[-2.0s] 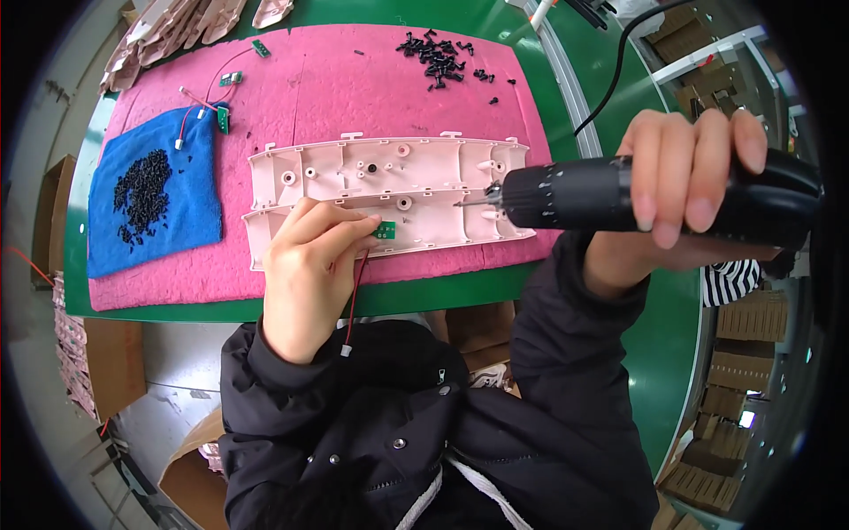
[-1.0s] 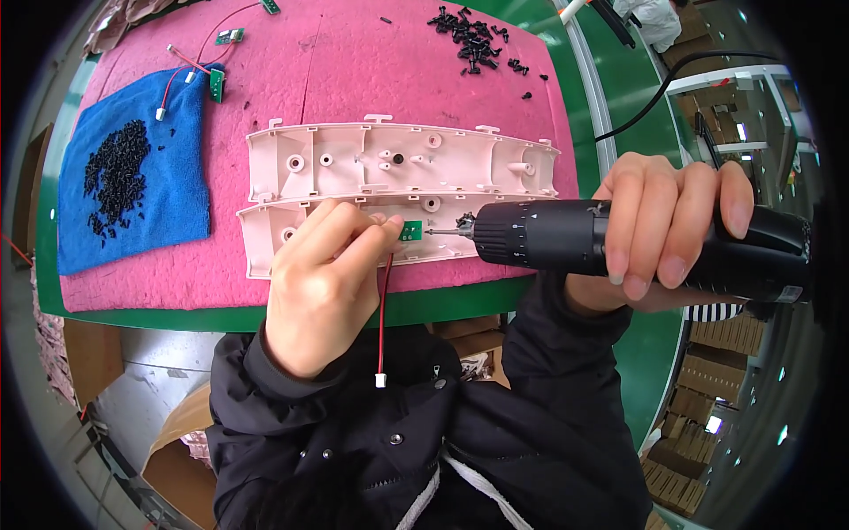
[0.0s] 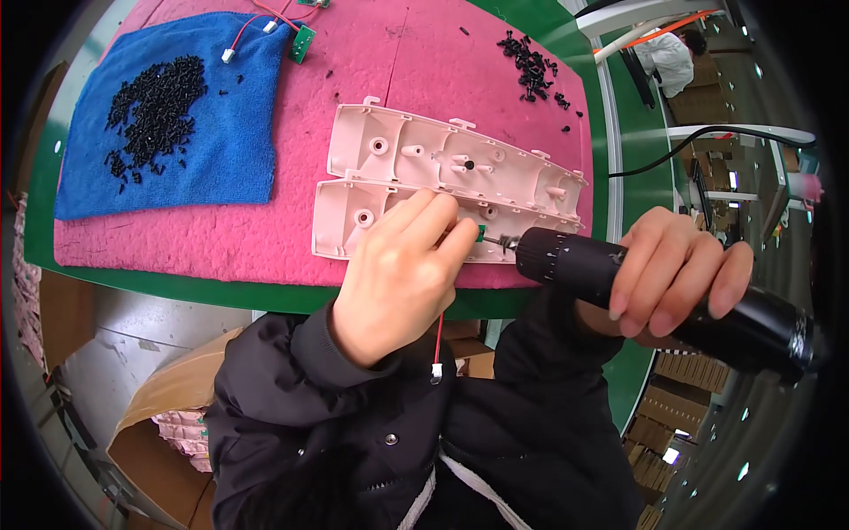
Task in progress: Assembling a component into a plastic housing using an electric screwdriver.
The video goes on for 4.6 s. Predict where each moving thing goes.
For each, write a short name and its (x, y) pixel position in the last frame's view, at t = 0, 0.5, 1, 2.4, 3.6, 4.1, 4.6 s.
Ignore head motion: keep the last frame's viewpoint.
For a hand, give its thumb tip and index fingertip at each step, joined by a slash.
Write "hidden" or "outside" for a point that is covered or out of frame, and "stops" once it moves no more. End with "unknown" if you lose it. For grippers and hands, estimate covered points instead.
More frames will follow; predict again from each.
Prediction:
black electric screwdriver: (657, 288) (666, 263) (668, 268) (684, 265) (673, 269) (652, 244) (641, 248)
left hand: (438, 257)/(453, 240) (521, 283)/(533, 255) (517, 272)/(523, 258) (533, 269)/(548, 241) (531, 267)/(543, 222) (454, 227)/(481, 195) (450, 223)/(457, 203)
right hand: (710, 329)/(705, 322) (729, 272)/(750, 251) (734, 277)/(749, 267) (736, 285)/(746, 259) (728, 279)/(734, 274) (705, 264)/(713, 259) (701, 275)/(707, 270)

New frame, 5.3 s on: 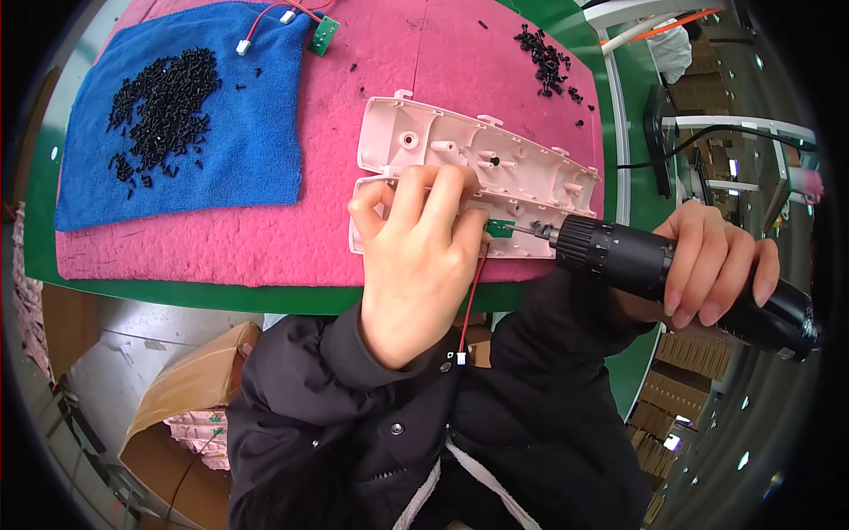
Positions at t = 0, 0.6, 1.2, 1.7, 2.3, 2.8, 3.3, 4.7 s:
black electric screwdriver: (677, 274) (660, 260) (646, 260) (656, 267) (678, 270) (677, 282) (683, 286) (670, 275)
left hand: (467, 239)/(467, 229) (473, 235)/(481, 219) (469, 231)/(473, 214) (472, 231)/(475, 213) (538, 296)/(535, 268) (533, 271)/(540, 256) (539, 251)/(538, 248) (484, 248)/(485, 194)
right hand: (741, 316)/(745, 301) (741, 296)/(742, 277) (735, 395)/(731, 237) (739, 407)/(742, 242) (751, 255)/(757, 243) (748, 286)/(755, 280) (752, 290)/(756, 288) (722, 313)/(741, 299)

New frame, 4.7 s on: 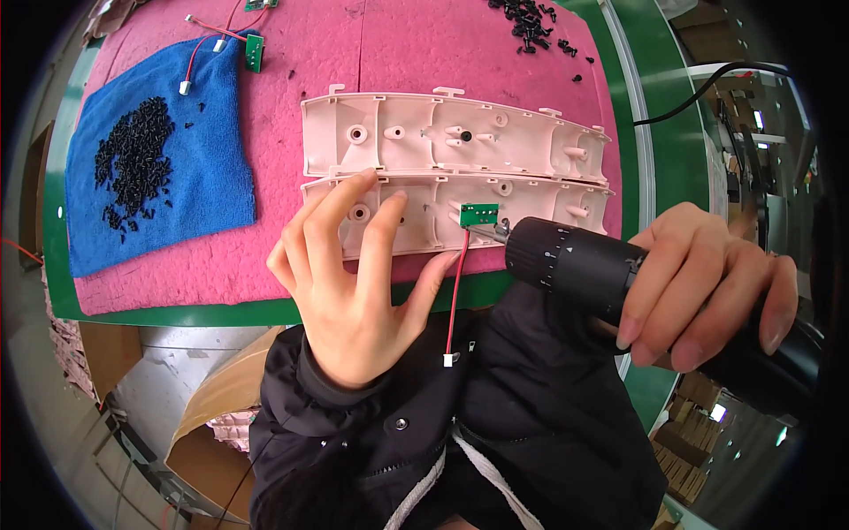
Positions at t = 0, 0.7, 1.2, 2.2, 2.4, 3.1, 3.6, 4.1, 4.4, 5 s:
black electric screwdriver: (657, 294) (533, 370) (632, 318) (685, 342) (676, 337) (680, 301) (742, 359) (769, 355) (770, 337) (769, 329)
green circuit board with red wire: (253, 52) (253, 52) (253, 52) (253, 52) (253, 52) (253, 52) (253, 52) hidden hidden (476, 132)
left hand: (425, 255)/(396, 199) (392, 257)/(356, 211) (447, 339)/(426, 299) (521, 358)/(508, 351) (504, 341)/(494, 334) (471, 308)/(443, 283) (242, 70)/outside unknown
right hand: (735, 362)/(767, 348) (565, 467)/(563, 486) (772, 329)/(763, 351) (777, 340)/(761, 363) (775, 334)/(761, 358) (782, 293)/(773, 318) (802, 355)/(791, 371) (804, 346)/(803, 356) (802, 335)/(803, 336) (793, 341)/(802, 330)

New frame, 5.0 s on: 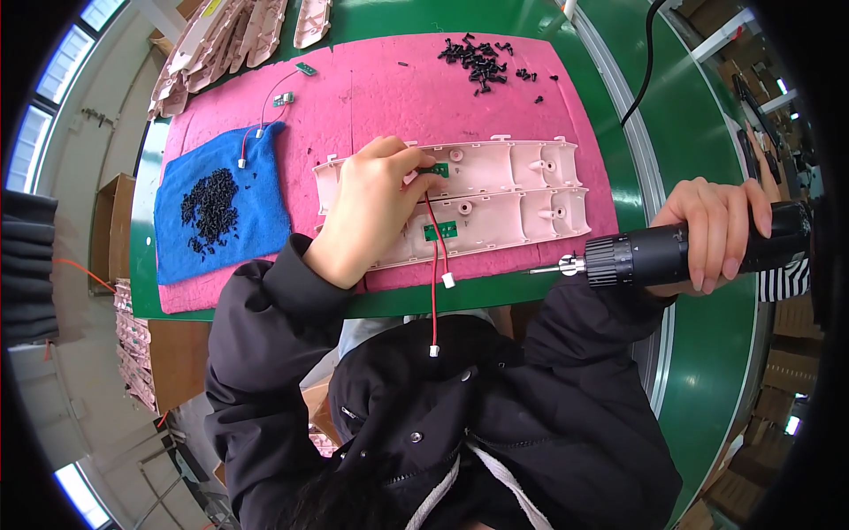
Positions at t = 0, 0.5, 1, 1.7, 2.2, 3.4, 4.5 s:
black electric screwdriver: (696, 249) (625, 120) (524, 107) (426, 149) (515, 145) (596, 150) (481, 119)
green circuit board with red wire: (435, 170) (433, 171) (432, 174) (427, 182) hidden hidden (415, 178)
left hand: (430, 179)/(425, 163) (408, 180)/(423, 168) (387, 185)/(400, 175) (378, 197)/(382, 183) (401, 206)/(409, 190) (409, 198)/(406, 190) (377, 191)/(375, 173)
right hand: (753, 252)/(763, 231) (770, 179)/(670, 52) (665, 112)/(502, 44) (597, 230)/(382, 108) (671, 146)/(544, 56) (735, 167)/(662, 68) (647, 176)/(452, 40)

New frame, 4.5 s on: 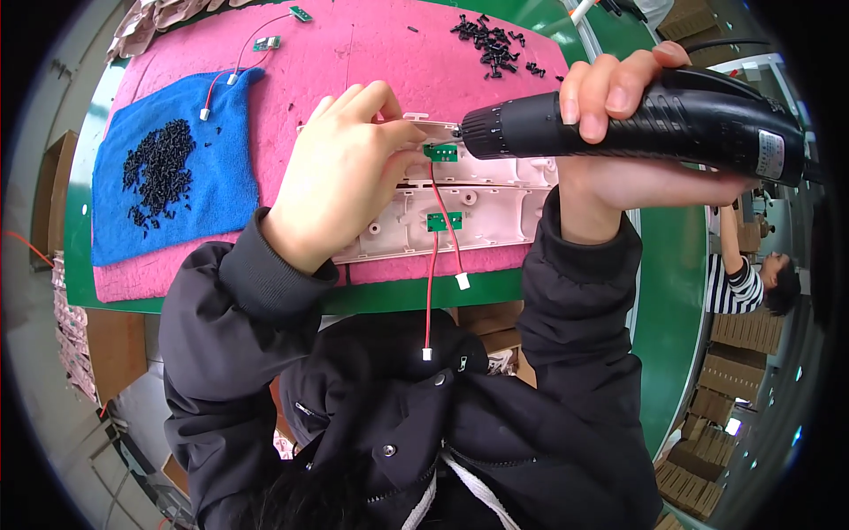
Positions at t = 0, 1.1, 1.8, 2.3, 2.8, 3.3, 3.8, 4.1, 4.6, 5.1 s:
black electric screwdriver: (630, 122) (634, 128) (642, 148) (649, 184) (678, 194) (677, 185) (681, 189) (681, 193) (644, 149) (621, 127)
left hand: (410, 163)/(414, 140) (405, 178)/(410, 146) (455, 183)/(463, 193) (462, 218)/(463, 228) (451, 160)/(450, 173) (444, 150)/(450, 144) (459, 178)/(453, 167) (454, 175)/(448, 160) (412, 166)/(410, 143) (384, 171)/(390, 157)
right hand: (747, 230)/(675, 44) (778, 249)/(664, 16) (773, 173)/(729, 79) (775, 246)/(749, 127) (789, 320)/(791, 195) (790, 323)/(786, 183) (799, 296)/(792, 189) (793, 318)/(792, 198) (762, 285)/(715, 79) (748, 276)/(567, 37)

